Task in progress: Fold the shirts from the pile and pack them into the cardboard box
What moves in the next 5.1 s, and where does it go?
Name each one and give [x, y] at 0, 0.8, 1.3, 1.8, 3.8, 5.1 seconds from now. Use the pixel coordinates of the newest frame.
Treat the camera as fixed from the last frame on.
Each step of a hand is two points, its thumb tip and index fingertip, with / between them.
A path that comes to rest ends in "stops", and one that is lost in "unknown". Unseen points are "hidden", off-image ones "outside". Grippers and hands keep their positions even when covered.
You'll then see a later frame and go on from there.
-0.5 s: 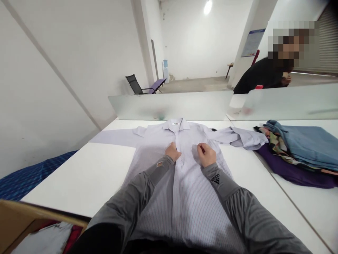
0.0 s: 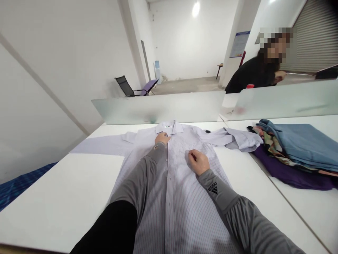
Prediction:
left hand: [170, 137]/[167, 135] [168, 135]/[168, 135] [175, 149]/[172, 142] [178, 175]/[177, 162] [181, 180]/[180, 167] [143, 144]/[142, 142]
right hand: [190, 154]/[189, 157] [190, 155]/[189, 157] [194, 155]/[192, 154] [190, 156]/[191, 153] [186, 104]/[189, 107] [202, 148]/[199, 146]

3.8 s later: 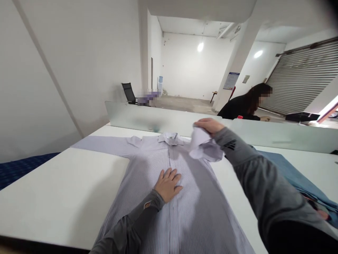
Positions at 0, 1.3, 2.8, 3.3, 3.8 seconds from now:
lavender striped dress shirt: [172, 187] [167, 184] hidden [168, 180] [169, 180]
left hand: [182, 187]/[181, 175] [149, 150]/[148, 148] unknown
right hand: [196, 124]/[197, 126] [199, 162]/[197, 160] [188, 164]/[188, 157] [189, 162]/[189, 156] [192, 161]/[192, 157]

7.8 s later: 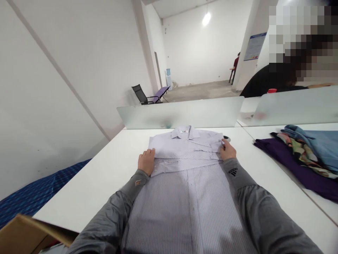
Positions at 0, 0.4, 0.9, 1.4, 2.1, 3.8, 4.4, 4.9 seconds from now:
lavender striped dress shirt: [187, 178] [187, 177] [187, 176] [192, 185] [192, 185] [197, 167] [193, 158] [196, 196]
left hand: [153, 156]/[155, 153] [151, 159]/[153, 161] [162, 152]/[161, 145] [163, 154]/[162, 148] [130, 226]/[130, 216] [136, 148]/[141, 147] [155, 175]/[164, 168] [135, 229]/[153, 212]
right hand: [222, 148]/[222, 140] [222, 147]/[222, 139] [223, 147]/[222, 140] [212, 150]/[210, 145] [290, 220]/[286, 205] [259, 136]/[257, 142] [245, 180]/[231, 172] outside/[261, 233]

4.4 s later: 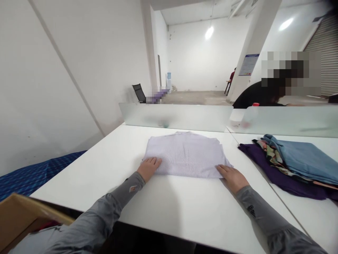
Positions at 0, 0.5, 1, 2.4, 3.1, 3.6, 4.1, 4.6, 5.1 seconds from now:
lavender striped dress shirt: [186, 155] [186, 186] [187, 181] [187, 181] [187, 181] [190, 180] [161, 176] [158, 178] [163, 182]
left hand: [151, 166]/[160, 161] [131, 209]/[148, 196] [180, 166]/[180, 157] [175, 156]/[175, 149] [162, 175]/[164, 166] [166, 176]/[163, 167] [175, 213]/[171, 183] [140, 190]/[140, 186] [127, 202]/[121, 197]
right hand: [227, 175]/[217, 168] [252, 229]/[234, 213] [188, 174]/[186, 166] [242, 192]/[246, 183] [234, 188]/[237, 180] [229, 184]/[225, 182] [160, 164]/[157, 154] [165, 174]/[167, 173] [193, 182]/[195, 183]

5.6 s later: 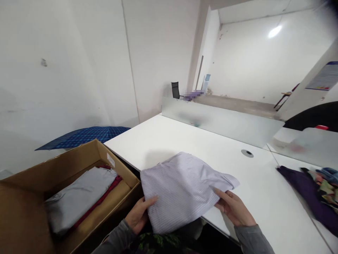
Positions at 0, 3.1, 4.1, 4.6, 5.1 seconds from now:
blue checked shirt: [329, 178] outside [245, 159] [256, 179] [214, 174]
left hand: [158, 197]/[159, 194] [202, 162]/[201, 162] [196, 149]/[199, 145] [192, 133]/[193, 134] [182, 128]/[180, 125]
right hand: [214, 191]/[213, 188] outside [305, 193]/[294, 182] outside unknown

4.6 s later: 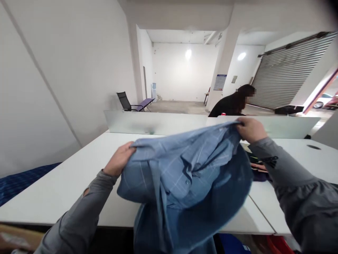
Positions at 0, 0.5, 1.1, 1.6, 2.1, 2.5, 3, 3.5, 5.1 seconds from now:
blue checked shirt: [185, 180] [172, 177] [173, 182] [173, 180] [173, 183] [173, 181] [174, 177] [175, 177] [172, 192]
left hand: [137, 145]/[141, 146] [131, 140]/[129, 137] [175, 181]/[176, 181] unknown

